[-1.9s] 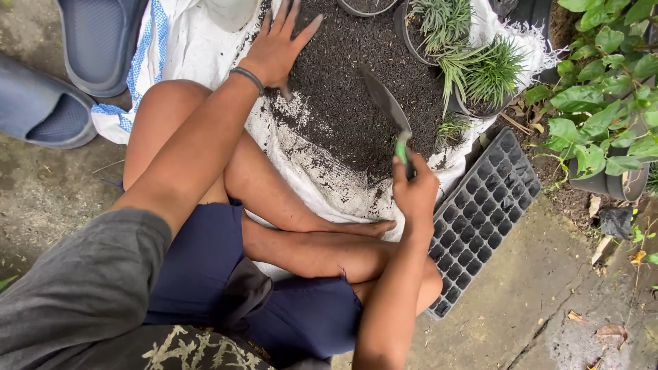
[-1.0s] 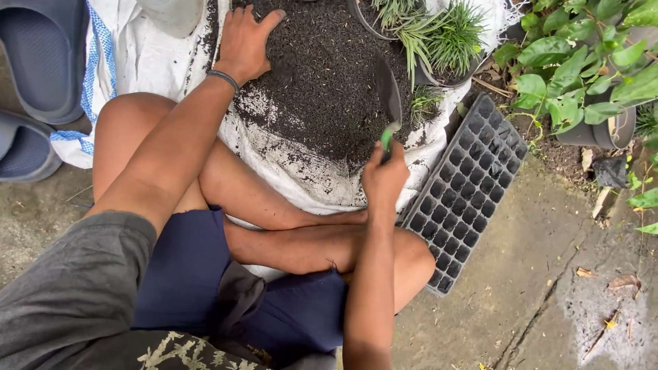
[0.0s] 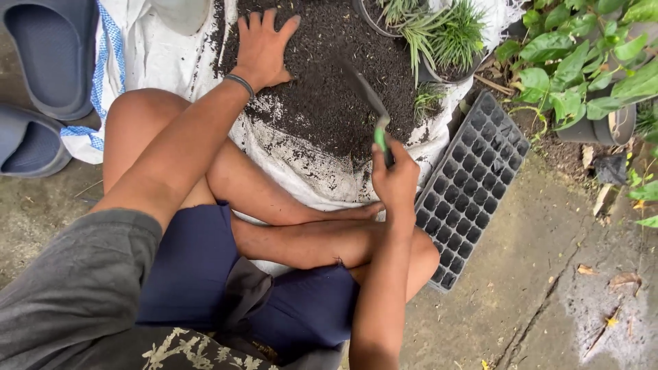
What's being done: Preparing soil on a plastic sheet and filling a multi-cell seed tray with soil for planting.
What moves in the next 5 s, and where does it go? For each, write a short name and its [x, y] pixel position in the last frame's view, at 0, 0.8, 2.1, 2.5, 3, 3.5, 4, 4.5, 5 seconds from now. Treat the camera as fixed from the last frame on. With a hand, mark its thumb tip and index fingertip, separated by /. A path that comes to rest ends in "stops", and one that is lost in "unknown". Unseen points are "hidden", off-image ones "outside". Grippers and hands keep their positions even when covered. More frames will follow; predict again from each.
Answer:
garden trowel with green and black handle: [377, 110] [398, 139] [398, 162] [392, 155] [383, 137] [362, 97] [381, 111] [341, 116] [326, 127]
left hand: [285, 75]/[295, 17] [314, 114]/[320, 31] [374, 111]/[403, 105] [325, 136]/[350, 108] [282, 79]/[313, 44] [276, 68]/outside [295, 83]/[298, 9] [270, 64]/[287, 10] [257, 51]/[288, 11]
right hand: [377, 147]/[382, 136] [389, 171]/[389, 172] [379, 178]/[375, 177] [373, 175]/[369, 171] [361, 158]/[362, 154] [345, 133]/[351, 127] [371, 142]/[373, 139] [345, 150]/[349, 141] [335, 157]/[335, 146]

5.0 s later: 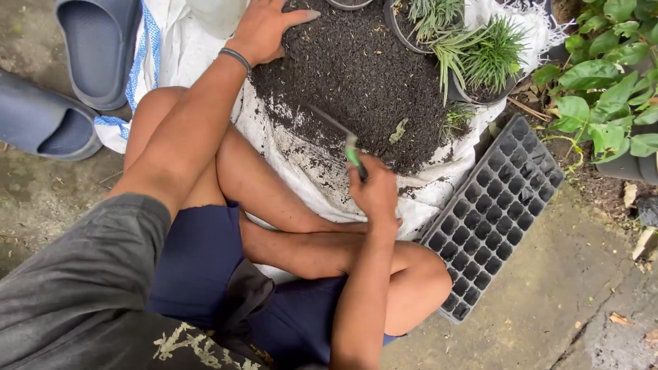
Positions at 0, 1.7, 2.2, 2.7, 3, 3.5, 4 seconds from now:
garden trowel with green and black handle: [344, 135] [368, 132] [377, 149] [378, 141] [384, 138] [356, 141] [366, 166]
left hand: [278, 53]/[313, 13] [310, 69]/[346, 24] [337, 111]/[355, 44] [311, 78]/[345, 37] [323, 129]/[348, 64] [307, 76]/[326, 29] [276, 67]/[301, 33]
right hand: [352, 166]/[353, 155] [371, 165]/[375, 155] [384, 185]/[385, 179] [380, 173]/[384, 164] [383, 172]/[386, 165] [365, 171]/[363, 164] [376, 195]/[377, 188]

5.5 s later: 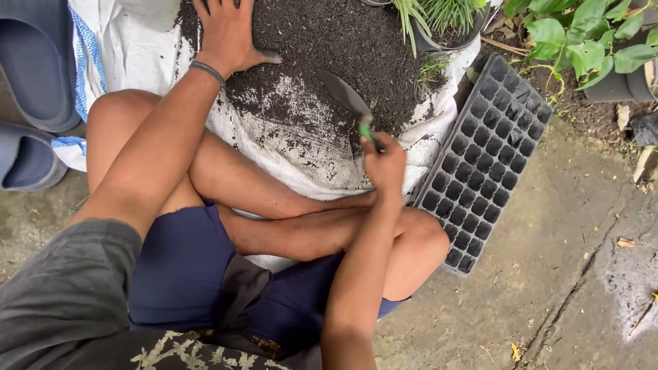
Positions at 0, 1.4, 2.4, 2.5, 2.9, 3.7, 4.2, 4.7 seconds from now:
garden trowel with green and black handle: [358, 109] [534, 204] [531, 235] [548, 249] [575, 273] [483, 114] [483, 106] [447, 119]
black multi-cell seed tray: [484, 162] [469, 156] [470, 167] [482, 164] [488, 180] [352, 78] [355, 65] [344, 89]
right hand: [364, 137]/[365, 132] [501, 202]/[495, 203] [501, 270]/[509, 272] [511, 278]/[521, 280] [530, 289]/[548, 288] [459, 158]/[474, 145] [468, 154]/[467, 142] [445, 156]/[451, 149]

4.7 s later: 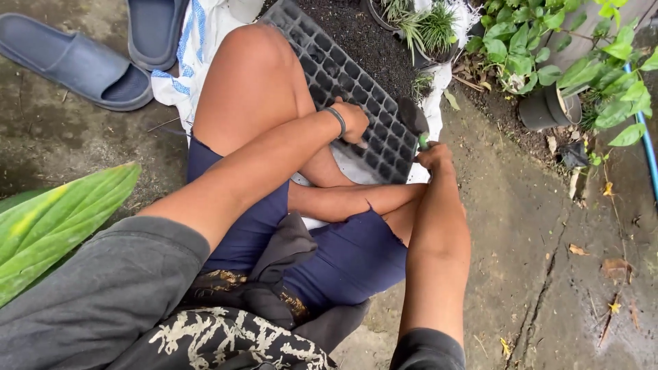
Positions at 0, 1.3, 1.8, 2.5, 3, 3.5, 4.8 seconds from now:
garden trowel with green and black handle: [417, 125] [411, 89] [416, 103] [405, 83] [398, 85] [403, 84] [407, 90]
black multi-cell seed tray: [334, 98] [316, 96] stops
left hand: [361, 140]/[346, 133] [334, 142]/[329, 146] [331, 143]/[335, 144] [331, 143]/[333, 144] [330, 141]/[334, 135] [291, 86]/[306, 58] [309, 88]/[320, 70]
right hand: [418, 156]/[422, 152] [403, 110]/[412, 113] [420, 119]/[423, 123] [417, 92]/[415, 96] [403, 88]/[405, 88] [407, 85]/[410, 83] [374, 50]/[373, 41]

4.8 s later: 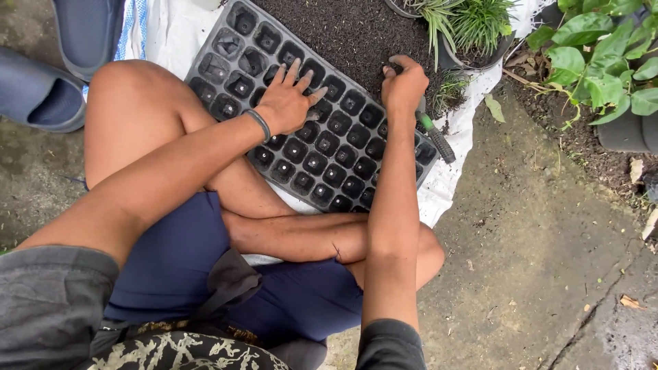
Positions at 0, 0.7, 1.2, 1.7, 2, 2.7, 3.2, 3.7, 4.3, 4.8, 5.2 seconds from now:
left hand: [305, 113]/[322, 88] [312, 99]/[326, 82] [343, 135]/[333, 97] [339, 126]/[332, 100] [362, 74]/[387, 54] [362, 48]/[384, 43] [311, 65]/[334, 58] [309, 73]/[318, 66] [308, 72]/[317, 68] [310, 77]/[314, 75] [312, 70]/[312, 72]
right hand: [393, 74]/[394, 60] [350, 95]/[345, 78] [382, 110]/[388, 97] [381, 95]/[391, 83] [394, 90]/[398, 80] [394, 84]/[401, 77] [375, 96]/[382, 88] [365, 94]/[372, 85] [359, 91]/[366, 83] [359, 93]/[365, 84] [353, 107]/[350, 95]

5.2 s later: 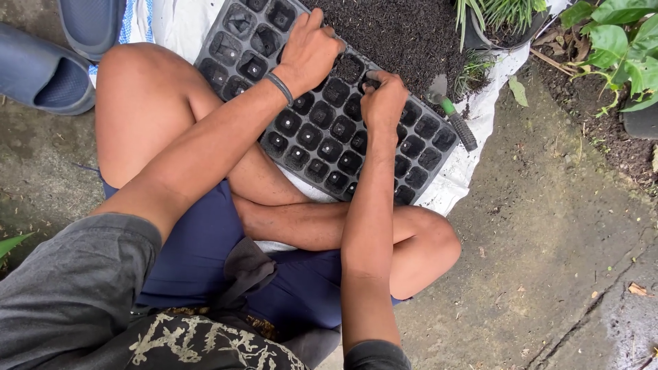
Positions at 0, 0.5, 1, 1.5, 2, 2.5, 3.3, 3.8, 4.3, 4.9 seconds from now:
left hand: [330, 48]/[330, 50] [329, 50]/[329, 53] [340, 83]/[334, 85] [342, 83]/[336, 83] [343, 81]/[343, 79] [341, 80]/[341, 81] [345, 36]/[370, 19] [366, 3]/outside unknown
right hand: [373, 90]/[370, 77] [378, 84]/[375, 69] [380, 101]/[371, 85] [387, 105]/[374, 81] [374, 110]/[365, 95] [396, 70]/[410, 50] [414, 69]/[424, 55] [422, 60]/[432, 54] [423, 61]/[432, 54] [416, 67]/[426, 60]

